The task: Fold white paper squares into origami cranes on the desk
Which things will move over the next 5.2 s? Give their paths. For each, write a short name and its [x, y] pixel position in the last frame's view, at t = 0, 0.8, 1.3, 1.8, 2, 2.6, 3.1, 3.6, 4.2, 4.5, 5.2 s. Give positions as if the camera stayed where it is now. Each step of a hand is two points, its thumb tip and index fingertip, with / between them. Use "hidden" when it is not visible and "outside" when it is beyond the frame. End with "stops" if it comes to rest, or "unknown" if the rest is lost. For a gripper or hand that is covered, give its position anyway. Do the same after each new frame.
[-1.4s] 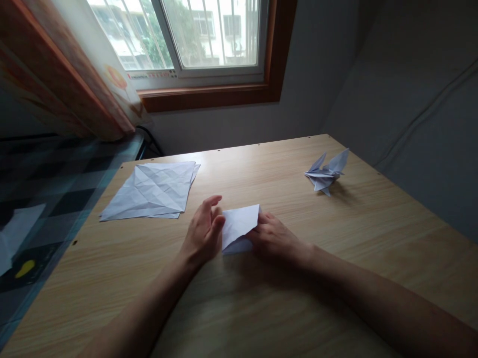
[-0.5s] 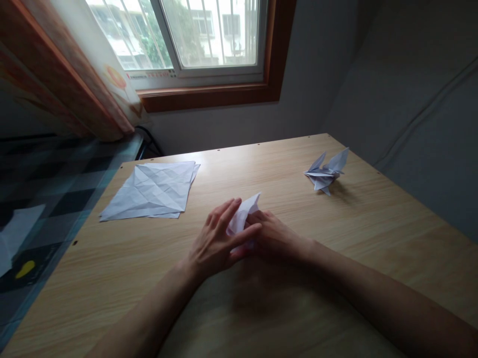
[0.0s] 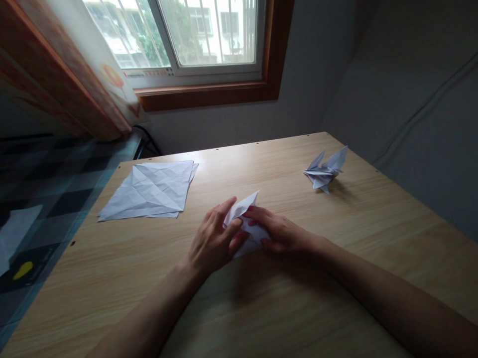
partly folded white origami paper: [243, 224] [245, 225] [244, 220] [245, 218] [246, 215] [243, 220] [243, 219] [239, 218] [236, 231] [240, 230] [237, 236]
left hand: [241, 232]/[242, 226] [242, 229]/[238, 231] [240, 229]/[242, 223] [235, 225]/[237, 199] [232, 233]/[252, 220] [240, 228]/[237, 230] [235, 220]/[227, 192] [229, 217]/[224, 198] [227, 216]/[233, 216] [234, 226]/[239, 224] [227, 214]/[225, 225]
right hand: [265, 242]/[244, 214] [256, 251]/[251, 240] [258, 246]/[253, 243] [257, 248]/[247, 235] [254, 250]/[254, 245] [262, 243]/[255, 242] [259, 249]/[249, 245] [255, 256]/[251, 250] [251, 280]/[244, 262] [251, 277]/[242, 262] [264, 229]/[247, 232]

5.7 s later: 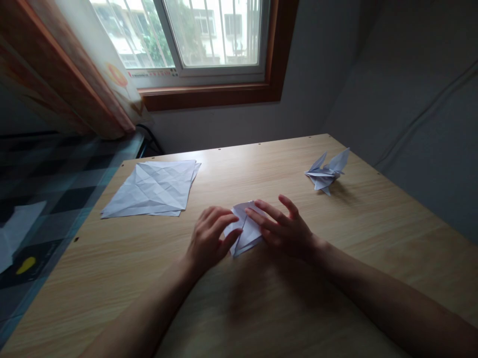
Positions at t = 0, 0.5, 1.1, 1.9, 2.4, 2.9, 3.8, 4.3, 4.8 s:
partly folded white origami paper: [245, 229] [249, 221] [249, 221] [253, 223] [253, 220] stops
left hand: [240, 229]/[238, 222] [248, 241]/[244, 244] [248, 242]/[249, 236] [247, 243]/[255, 240] [246, 244]/[255, 240] [246, 244]/[255, 240] [247, 244]/[255, 240] [246, 244]/[255, 241] [251, 251]/[256, 236]
right hand: [261, 226]/[249, 226] [263, 229]/[257, 227] [251, 225]/[249, 207] [264, 209]/[265, 212] [270, 193]/[257, 200] [272, 191]/[261, 200] [270, 184]/[264, 192] [265, 202]/[267, 199] [262, 215]/[271, 188]

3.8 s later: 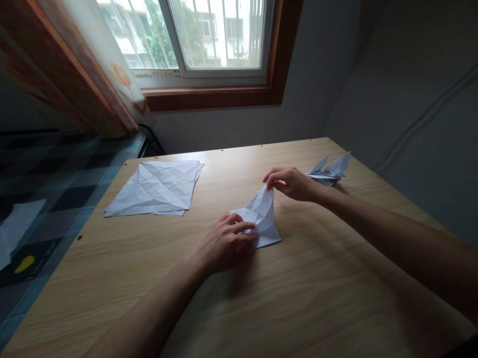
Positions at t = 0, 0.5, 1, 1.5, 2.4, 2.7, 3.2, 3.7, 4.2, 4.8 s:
partly folded white origami paper: [259, 219] [260, 219] [259, 217] [258, 235] [258, 233] [259, 232] [260, 232] [259, 230] [259, 219] [257, 224]
left hand: [251, 244]/[259, 240] [251, 244]/[260, 240] [255, 250]/[260, 236] [247, 229]/[252, 215] [253, 239]/[255, 226] [254, 241]/[255, 225] [254, 240]/[253, 224] [254, 240]/[250, 207] [247, 231]/[247, 202] [253, 237]/[252, 223]
right hand: [274, 184]/[269, 193] [269, 202]/[271, 199] [266, 215]/[275, 189] [269, 216]/[261, 219] [260, 264]/[260, 223] [259, 264]/[261, 234] [257, 240]/[262, 211] [264, 236]/[260, 206] [269, 231]/[262, 226] [256, 237]/[252, 209]

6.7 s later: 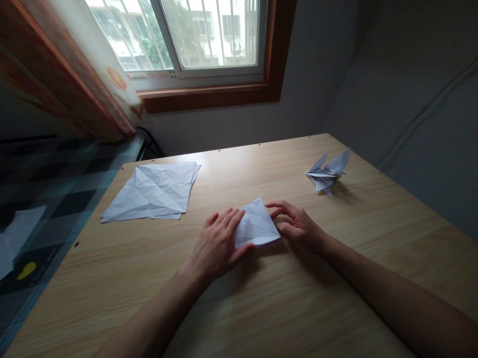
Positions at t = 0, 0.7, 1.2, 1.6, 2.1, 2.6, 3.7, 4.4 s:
left hand: [254, 244]/[245, 213] [256, 255]/[253, 240] [244, 231]/[235, 239] [242, 232]/[246, 231] [250, 240]/[249, 237] [251, 246]/[249, 228] [251, 252]/[255, 231] [254, 258]/[261, 235]
right hand: [281, 226]/[266, 209] [268, 237]/[270, 247] [263, 232]/[271, 238] [264, 230]/[270, 233] [261, 246]/[265, 246] [263, 251]/[257, 246] [268, 231]/[261, 236] [264, 229]/[260, 230]

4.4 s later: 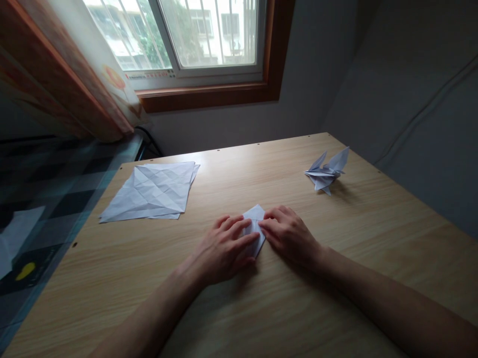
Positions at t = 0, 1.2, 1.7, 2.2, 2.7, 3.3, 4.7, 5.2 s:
left hand: [253, 258]/[260, 235] [257, 266]/[256, 222] [257, 267]/[253, 213] [256, 266]/[249, 209] [253, 249]/[239, 242] [254, 250]/[238, 241] [253, 247]/[238, 241] [256, 259]/[240, 241]
right hand: [263, 229]/[259, 230] [254, 255]/[252, 214] [256, 261]/[269, 249] [258, 264]/[267, 248] [263, 255]/[267, 247] [263, 256]/[267, 246] [273, 236]/[265, 241] [269, 232]/[271, 237]

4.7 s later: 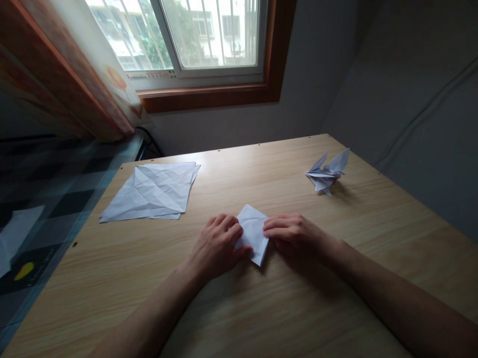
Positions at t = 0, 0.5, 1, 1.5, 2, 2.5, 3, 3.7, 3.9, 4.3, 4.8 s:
partly folded white origami paper: [252, 234] [252, 232] [252, 228] [255, 234] [256, 225] [252, 221] [253, 223] [251, 225] [250, 225] [246, 221] [242, 223]
left hand: [253, 248]/[239, 241] [256, 260]/[241, 241] [238, 236]/[235, 244] [247, 248]/[245, 248] [257, 261]/[260, 225] [249, 245]/[257, 234] [248, 240]/[244, 238] [247, 236]/[242, 236] [248, 235]/[244, 224] [241, 229]/[237, 201] [227, 213]/[226, 216]
right hand: [274, 236]/[266, 241] [269, 233]/[272, 238] [261, 247]/[264, 251] [246, 253]/[247, 253] [251, 266]/[242, 242] [254, 267]/[242, 246] [262, 249]/[259, 247] [261, 243]/[268, 245] [261, 241]/[266, 242] [264, 242]/[259, 243] [264, 244]/[253, 243]

